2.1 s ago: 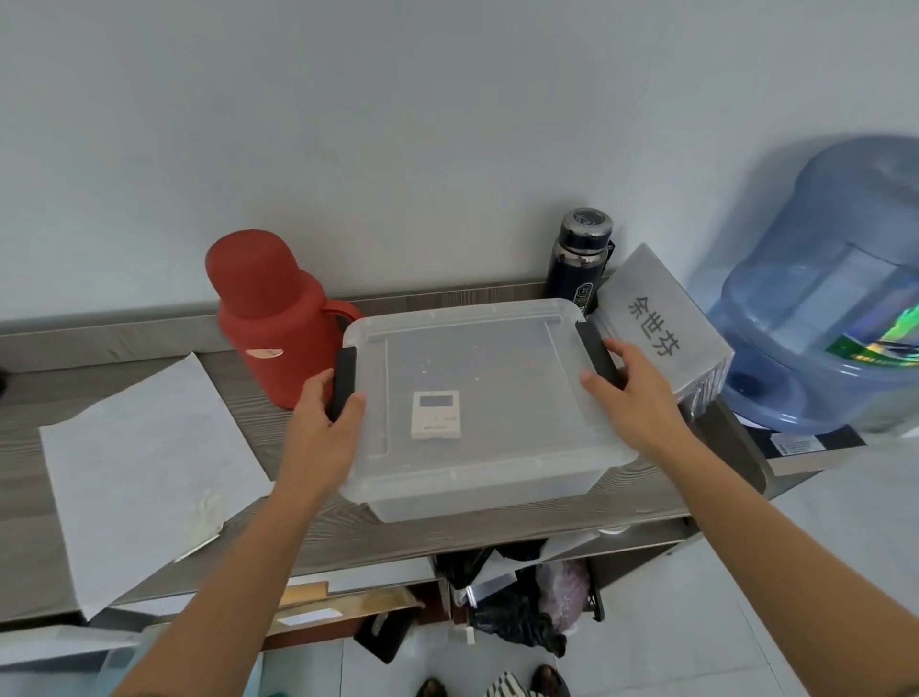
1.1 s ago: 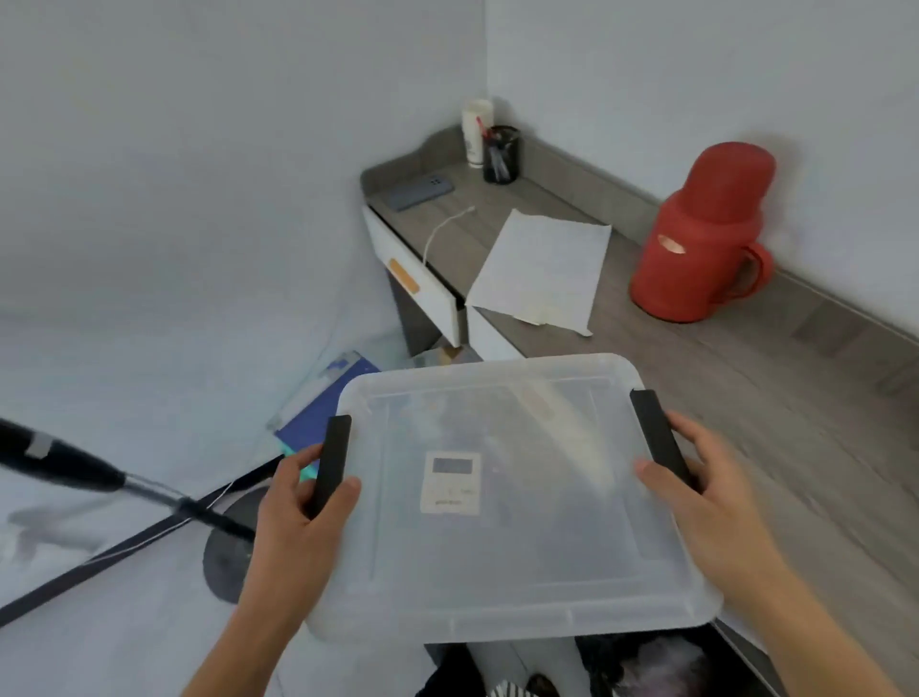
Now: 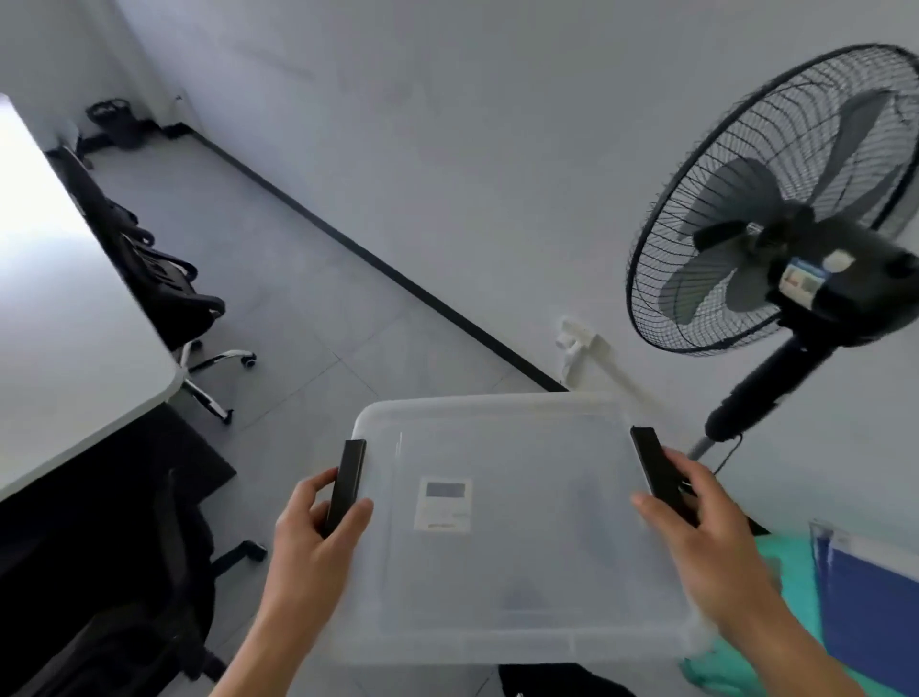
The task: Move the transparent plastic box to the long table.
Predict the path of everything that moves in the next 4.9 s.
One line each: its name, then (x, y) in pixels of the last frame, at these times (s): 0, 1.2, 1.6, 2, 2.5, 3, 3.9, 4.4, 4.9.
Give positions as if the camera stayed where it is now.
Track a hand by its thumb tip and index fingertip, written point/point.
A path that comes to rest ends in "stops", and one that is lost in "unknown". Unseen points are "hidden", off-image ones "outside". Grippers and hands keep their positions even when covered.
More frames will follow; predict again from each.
transparent plastic box with black latches: (511, 529) (285, 163) (238, 109) (189, 84) (169, 62) (124, 46) (70, 14) (8, 18) outside
transparent plastic lid: (510, 523) (284, 163) (237, 109) (190, 85) (170, 64) (125, 48) (72, 17) (11, 22) outside
small white digital hygrometer: (444, 504) (253, 169) (210, 114) (166, 91) (149, 69) (107, 53) (54, 21) outside outside
left hand: (372, 500)/(357, 469) (211, 159)/(198, 153) (177, 110)/(161, 104) (132, 82)/(120, 80) (121, 60)/(112, 59) (82, 46)/(71, 45) (34, 13)/(25, 13) outside outside
right hand: (634, 490)/(647, 443) (327, 131)/(330, 119) (270, 79)/(270, 69) (216, 59)/(220, 52) (194, 43)/(196, 37) (143, 27)/(144, 23) (86, 0)/outside (19, 5)/outside outside

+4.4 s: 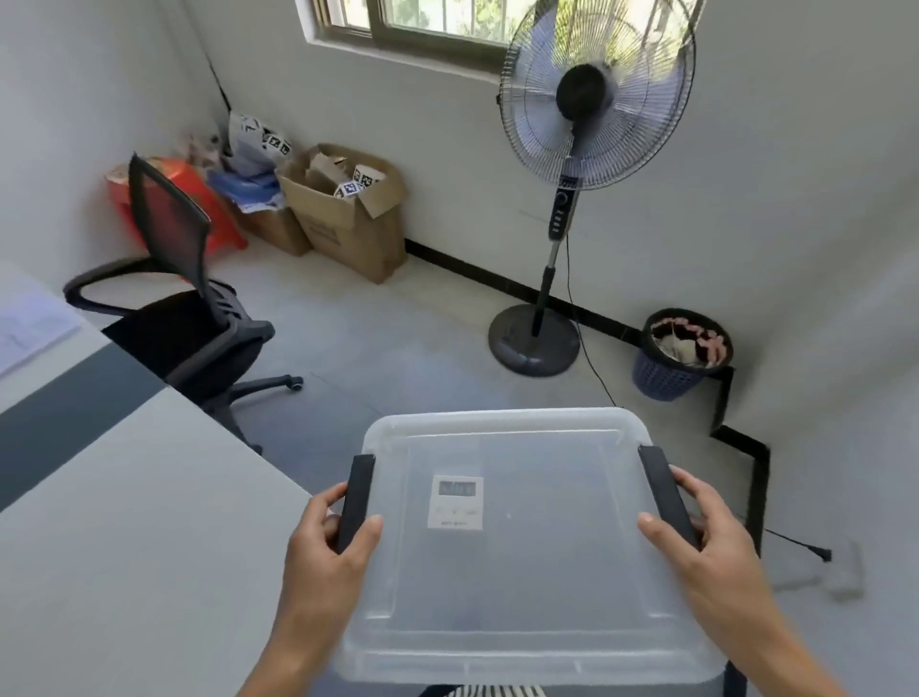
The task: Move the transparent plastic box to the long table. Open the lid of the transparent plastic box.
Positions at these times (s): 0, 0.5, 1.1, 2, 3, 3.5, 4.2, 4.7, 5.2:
transparent plastic box with black latches: (520, 543) (390, 337) (225, 307) (92, 448) (120, 469) stops
transparent plastic lid: (518, 539) (390, 341) (229, 316) (98, 464) (122, 485) (106, 463) outside outside outside
small white digital hygrometer: (457, 502) (338, 345) (187, 356) (94, 528) (119, 553) stops
left hand: (382, 517)/(367, 489) (283, 352)/(264, 334) (149, 375)/(118, 381) (94, 514)/(81, 565) (133, 541)/(125, 593) (129, 520)/(138, 549) (113, 547)/(127, 573) (123, 548)/(139, 532) (127, 546)/(139, 556)
right hand: (637, 513)/(656, 462) (456, 295)/(455, 269) (238, 248)/(222, 241) (26, 402)/(7, 417) (67, 413)/(75, 423) (57, 390)/(54, 399) outside outside (106, 509)/(78, 551)

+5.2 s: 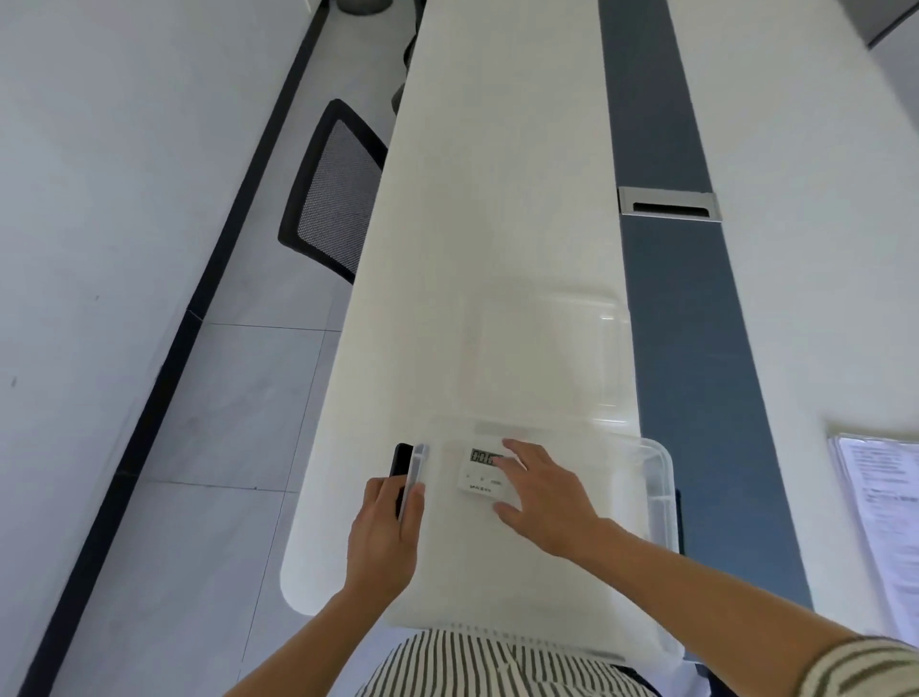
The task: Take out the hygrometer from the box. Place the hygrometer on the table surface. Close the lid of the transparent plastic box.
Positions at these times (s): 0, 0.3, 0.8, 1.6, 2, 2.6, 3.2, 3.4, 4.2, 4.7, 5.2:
transparent plastic lid: (546, 359) (546, 359) (546, 359) (546, 359) (546, 359) (546, 359) (546, 359) (546, 359) (547, 360) (567, 345) (532, 482)
small white digital hygrometer: (484, 470) (483, 473) (518, 505) (525, 548) (566, 589) (773, 427) (747, 368) stops
left hand: (415, 485)/(420, 482) (415, 483)/(419, 488) (483, 497)/(480, 452) (469, 541)/(471, 527) (530, 533)/(563, 550) (629, 427)/(605, 398) (606, 426)/(581, 432) (610, 427)/(582, 427) (421, 497)/(397, 469) (420, 493)/(397, 469) (380, 467)/(403, 477)
right hand: (496, 496)/(495, 454) (491, 503)/(495, 465) (529, 535)/(525, 502) (508, 632)/(542, 525) (618, 688)/(653, 553) (782, 452)/(810, 426) (743, 366)/(777, 366) (746, 361)/(798, 355) (638, 378)/(653, 386) (669, 337)/(673, 345) (672, 472)/(671, 450)

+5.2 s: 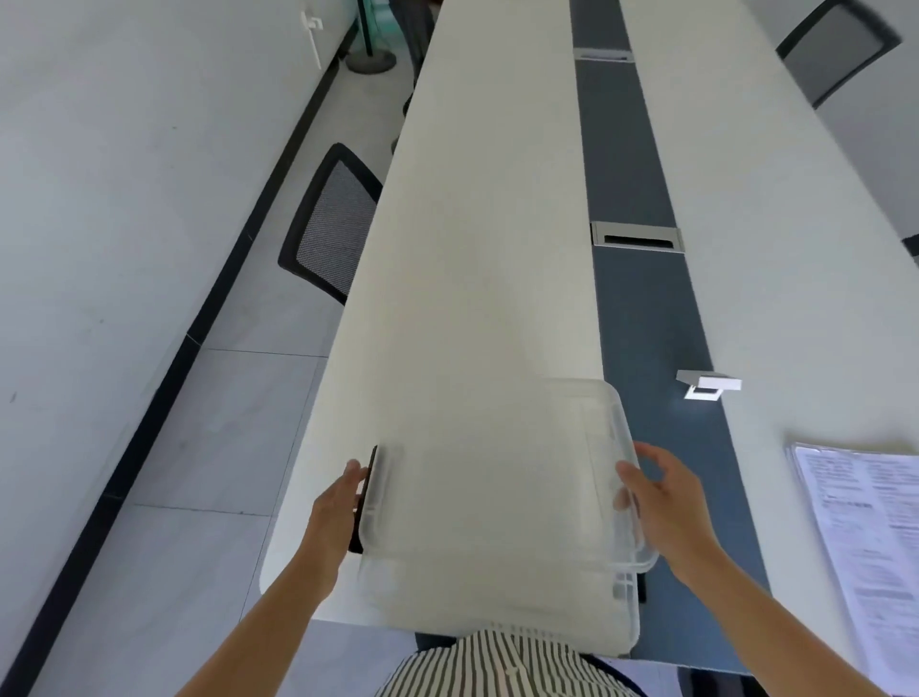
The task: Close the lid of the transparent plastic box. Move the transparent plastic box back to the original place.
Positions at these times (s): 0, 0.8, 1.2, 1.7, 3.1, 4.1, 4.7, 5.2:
transparent plastic box with black latches: (497, 539) (497, 539) (497, 539) (499, 533) outside outside (38, 154) (155, 65)
transparent plastic lid: (500, 477) (506, 522) (500, 525) (500, 525) outside outside (39, 151) (154, 62)
left hand: (357, 459)/(379, 473) (397, 493)/(381, 472) (393, 488)/(388, 495) (393, 489)/(386, 489) outside outside outside (77, 25)/(80, 23)
right hand: (624, 464)/(625, 445) (611, 553)/(627, 529) (605, 530)/(620, 554) (607, 524)/(625, 547) outside outside/(8, 286) (82, 128)/(115, 116) (194, 39)/(216, 35)

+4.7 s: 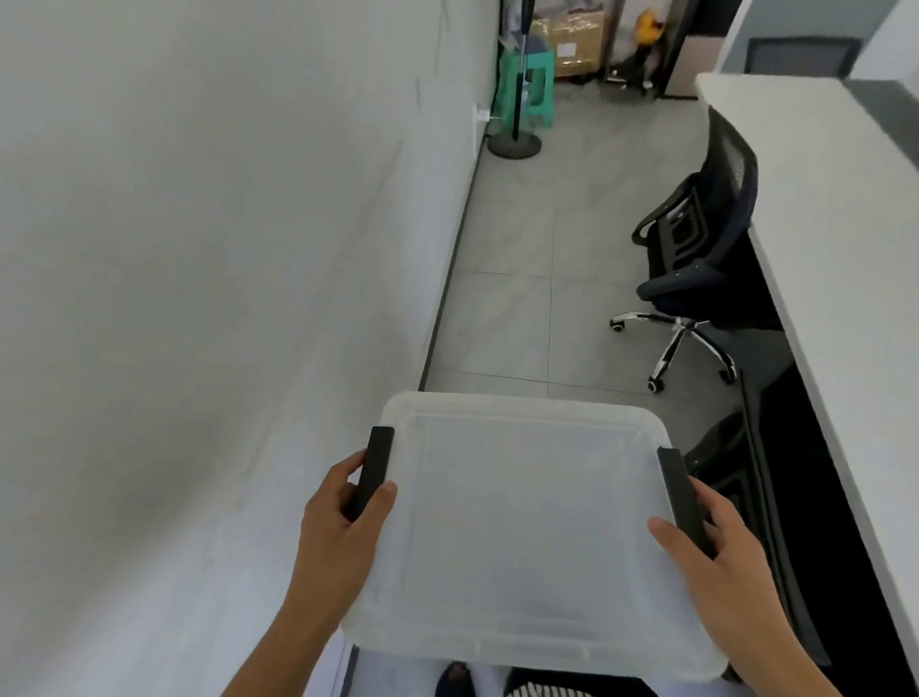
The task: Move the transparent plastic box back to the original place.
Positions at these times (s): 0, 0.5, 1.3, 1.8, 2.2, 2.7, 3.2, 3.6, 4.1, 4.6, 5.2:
transparent plastic box with black latches: (528, 535) (546, 283) (560, 98) (586, 39) (585, 11) outside outside outside outside outside outside
transparent plastic lid: (528, 529) (546, 280) (561, 96) (586, 38) (586, 10) outside outside outside outside outside outside
left hand: (389, 484)/(381, 449) (464, 240)/(454, 229) (511, 58)/(507, 56) (545, 10)/(539, 10) outside outside outside outside outside outside outside
right hand: (647, 521)/(668, 475) (625, 257)/(637, 243) (611, 82)/(626, 75) (630, 18)/(640, 14) outside outside outside outside outside outside outside

